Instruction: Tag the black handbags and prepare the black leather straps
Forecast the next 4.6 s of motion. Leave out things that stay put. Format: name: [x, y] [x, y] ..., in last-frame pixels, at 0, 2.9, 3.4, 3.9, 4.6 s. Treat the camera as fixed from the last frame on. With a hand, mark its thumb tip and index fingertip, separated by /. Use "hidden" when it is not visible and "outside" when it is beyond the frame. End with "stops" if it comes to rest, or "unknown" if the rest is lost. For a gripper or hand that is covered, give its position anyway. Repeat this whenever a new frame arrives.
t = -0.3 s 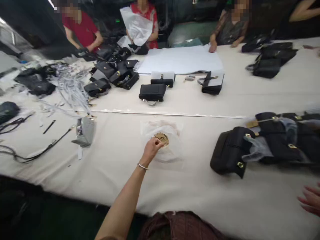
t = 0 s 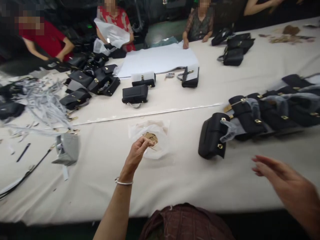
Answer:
brown paper tag with string: [149, 140] hidden hidden [244, 200] [225, 228]

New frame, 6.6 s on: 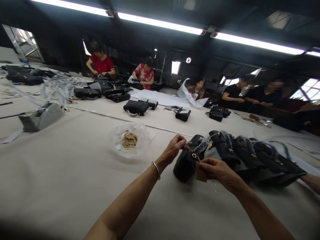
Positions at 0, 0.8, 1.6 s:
brown paper tag with string: [202, 172] [191, 149] hidden
left hand: [187, 141]/[185, 143] [192, 154]/[194, 155] [185, 165]/[193, 166]
right hand: [199, 163]/[200, 163] [193, 151]/[196, 154] unknown

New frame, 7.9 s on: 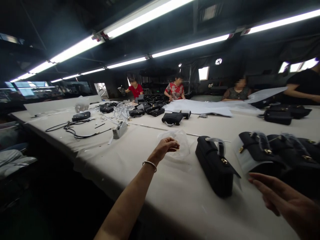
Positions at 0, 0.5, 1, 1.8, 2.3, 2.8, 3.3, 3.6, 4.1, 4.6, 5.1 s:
brown paper tag with string: hidden [216, 230] [207, 229] [234, 223] [253, 220] [242, 188] [236, 168] [232, 164] [227, 158] [225, 166] [222, 175]
left hand: [178, 141]/[177, 143] [211, 181]/[206, 184] [217, 205]/[213, 207] [223, 210]/[224, 218] [217, 175]/[220, 177] [216, 149]/[222, 149] [218, 148]/[219, 152] [215, 153]/[216, 155] [213, 150]/[211, 154] [222, 167]/[230, 161] [216, 184]/[218, 168]
right hand: [253, 182]/[250, 177] [206, 183]/[201, 177] [216, 197]/[212, 196] [249, 229]/[241, 225] [257, 194]/[253, 193] [227, 156]/[222, 151] [225, 154]/[221, 152] [231, 162]/[230, 158] [226, 155]/[231, 155] [222, 151]/[228, 157] [232, 148]/[232, 145]

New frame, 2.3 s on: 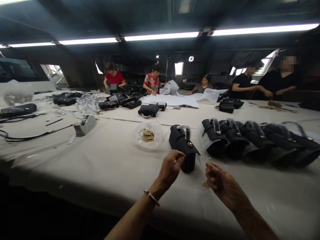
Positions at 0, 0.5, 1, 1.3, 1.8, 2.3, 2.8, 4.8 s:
brown paper tag with string: [206, 185] [201, 163] [197, 148] [195, 146] [192, 141] [189, 148] [187, 156] hidden
left hand: [184, 157]/[186, 158] [184, 135]/[189, 135] [186, 134]/[186, 138] [183, 139]/[184, 140] [181, 137]/[180, 140] [187, 149]/[194, 143] [183, 164]/[184, 151] unknown
right hand: [209, 165]/[207, 165] [192, 140]/[189, 137] [190, 138]/[188, 137] [195, 144]/[194, 142] [191, 139]/[194, 139] [188, 136]/[193, 140] [195, 132]/[196, 131] [165, 107]/[168, 107]

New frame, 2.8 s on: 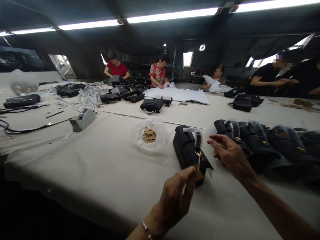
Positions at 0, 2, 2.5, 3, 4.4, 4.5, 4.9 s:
black handbag with wrapped handle: [151, 105] [151, 105] [152, 106] [157, 104] [186, 167] stops
right hand: [209, 141]/[209, 137] [170, 103]/[174, 103] [146, 117]/[147, 114] [155, 95]/[158, 95] [180, 147]/[191, 149] [181, 146]/[191, 148] [186, 156]/[189, 156]

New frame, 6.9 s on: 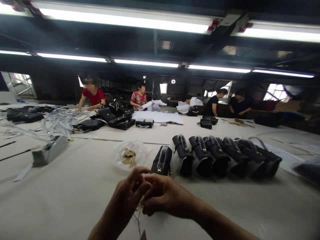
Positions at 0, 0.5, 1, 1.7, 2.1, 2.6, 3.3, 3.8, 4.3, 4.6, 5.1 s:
brown paper tag with string: [143, 235] [181, 221] [190, 216] [177, 224] [177, 232] [178, 189] [172, 183] [167, 178] [162, 181] hidden hidden
left hand: [148, 181]/[147, 174] [176, 199]/[171, 186] [185, 181]/[179, 171] [190, 188]/[184, 177] [160, 177]/[161, 173] [164, 160]/[169, 159] [160, 161]/[156, 164] [157, 167]/[154, 170] [156, 171]/[155, 168] [161, 178]/[166, 174] [154, 173]/[158, 165]
right hand: [142, 211]/[139, 188] [173, 199]/[173, 204] [191, 189]/[190, 194] [182, 197]/[177, 189] [185, 197]/[191, 207] [166, 159]/[169, 167] [166, 170]/[165, 165] [163, 171]/[161, 170] [157, 167]/[154, 168] [155, 173]/[154, 173] [158, 169]/[154, 170]

